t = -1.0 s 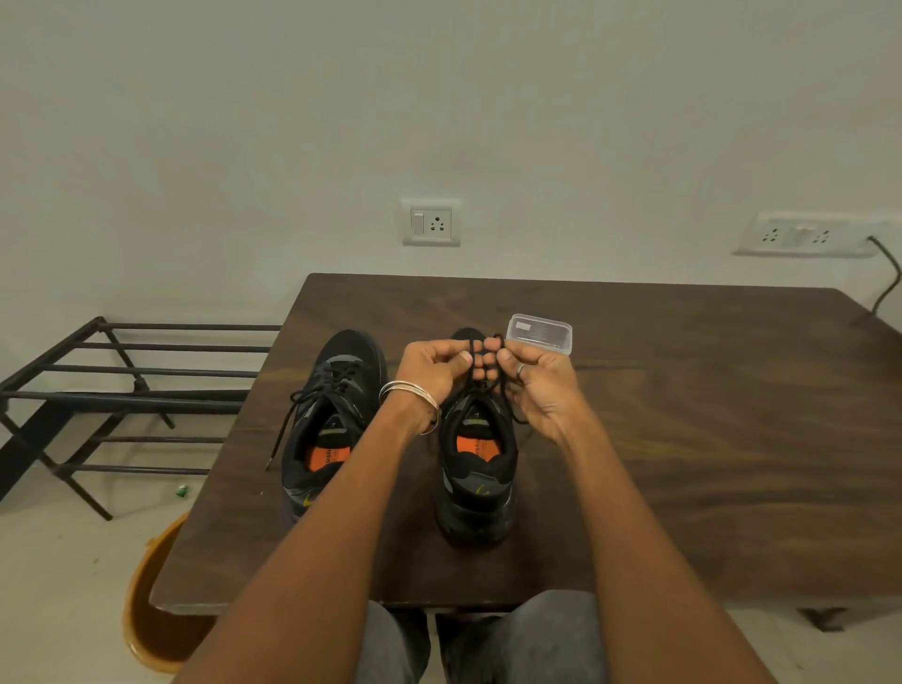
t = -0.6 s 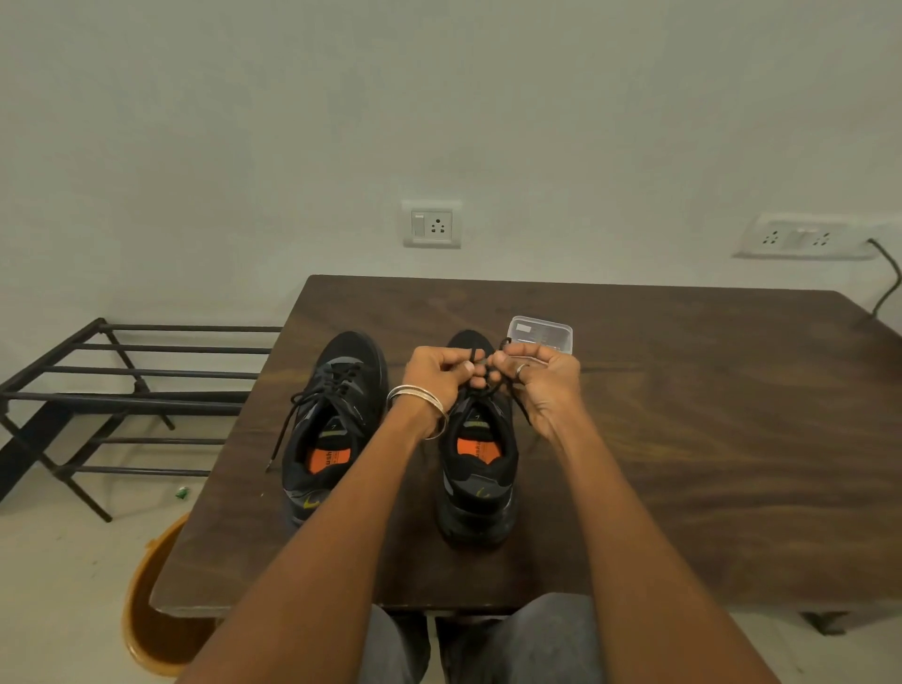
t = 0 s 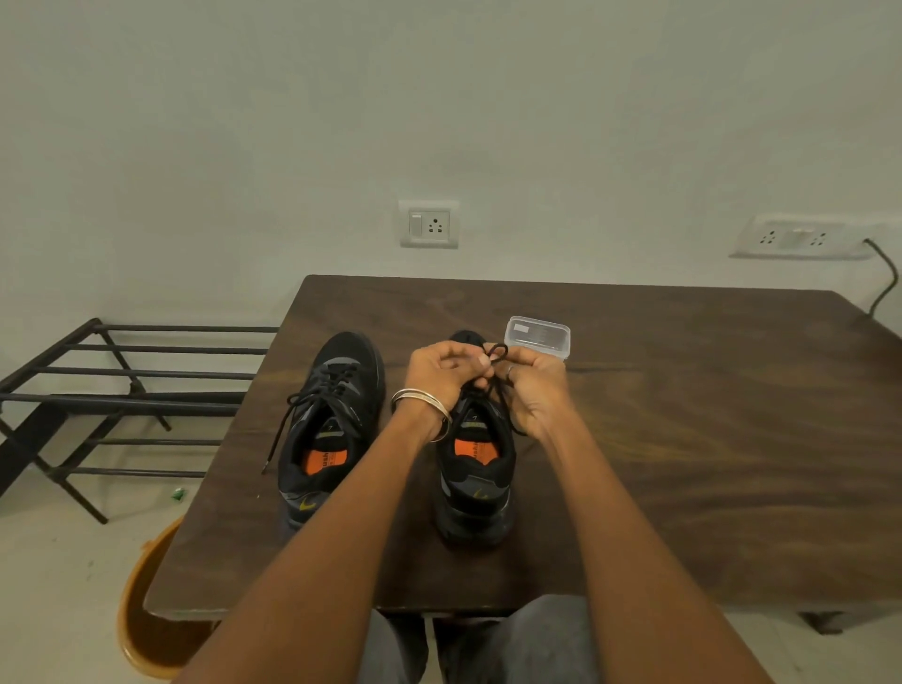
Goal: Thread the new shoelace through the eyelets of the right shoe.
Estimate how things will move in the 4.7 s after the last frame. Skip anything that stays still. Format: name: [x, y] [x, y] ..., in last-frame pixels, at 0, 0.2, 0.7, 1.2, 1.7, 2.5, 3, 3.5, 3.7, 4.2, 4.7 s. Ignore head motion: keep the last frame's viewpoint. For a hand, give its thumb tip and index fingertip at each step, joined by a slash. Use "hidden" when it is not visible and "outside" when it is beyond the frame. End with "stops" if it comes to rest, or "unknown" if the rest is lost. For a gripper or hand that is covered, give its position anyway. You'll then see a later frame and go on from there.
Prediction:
black shoelace: [490, 375] [487, 372] [485, 377] [487, 379] [481, 382] [474, 380] [471, 379] [474, 376] [475, 377] [469, 383] [470, 391]
left hand: [485, 364]/[480, 353] [487, 366]/[477, 350] [482, 358]/[481, 355] [482, 354]/[480, 345] [464, 373]/[463, 389] [475, 359]/[468, 379] [461, 359]/[467, 371] [465, 378]/[473, 365] [466, 367]/[466, 366] [428, 372]/[428, 388] [427, 399]/[419, 397]
right hand: [488, 370]/[484, 356] [489, 374]/[478, 361] [486, 362]/[481, 358] [487, 358]/[483, 356] [502, 368]/[499, 356] [486, 366]/[483, 368] [482, 377]/[482, 364] [490, 373]/[487, 367] [498, 368]/[493, 372] [524, 386]/[521, 393] [529, 402]/[527, 401]

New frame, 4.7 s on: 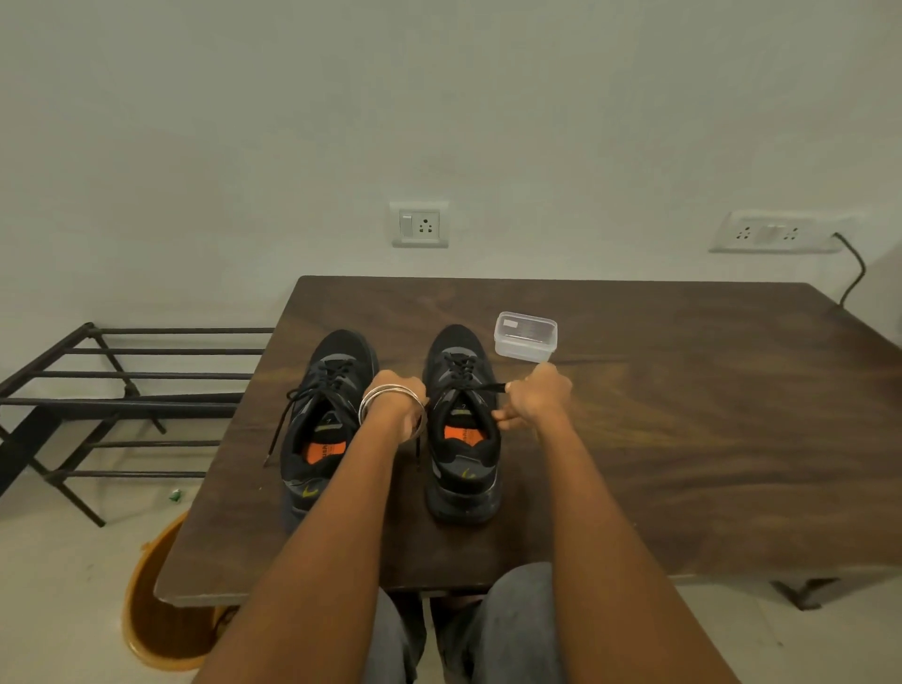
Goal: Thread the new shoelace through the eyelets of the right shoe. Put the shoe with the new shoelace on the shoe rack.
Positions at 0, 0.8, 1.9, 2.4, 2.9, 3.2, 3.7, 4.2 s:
black sneaker with orange insole: [461, 423] [459, 436] [423, 388] [415, 332] [354, 163] [188, 101] outside [164, 274]
black sneaker with orange insole: [327, 417] [327, 425] [353, 390] [355, 364] [285, 222] [148, 170] outside [128, 298]
black shoelace: [462, 382] [462, 383] [433, 362] [429, 342] [376, 209] [247, 156] [90, 207] [207, 298]
left hand: [421, 391]/[413, 390] [382, 466]/[333, 426] [383, 462]/[371, 411] [349, 481]/[356, 444] [286, 262]/[296, 267] [149, 215]/[164, 216] outside [103, 336]/[136, 319]
right hand: [518, 391]/[517, 391] [425, 464]/[460, 444] [411, 434]/[421, 420] [421, 425]/[420, 418] [355, 288]/[357, 286] [207, 236]/[223, 232] [5, 281]/[45, 270] [155, 355]/[178, 346]

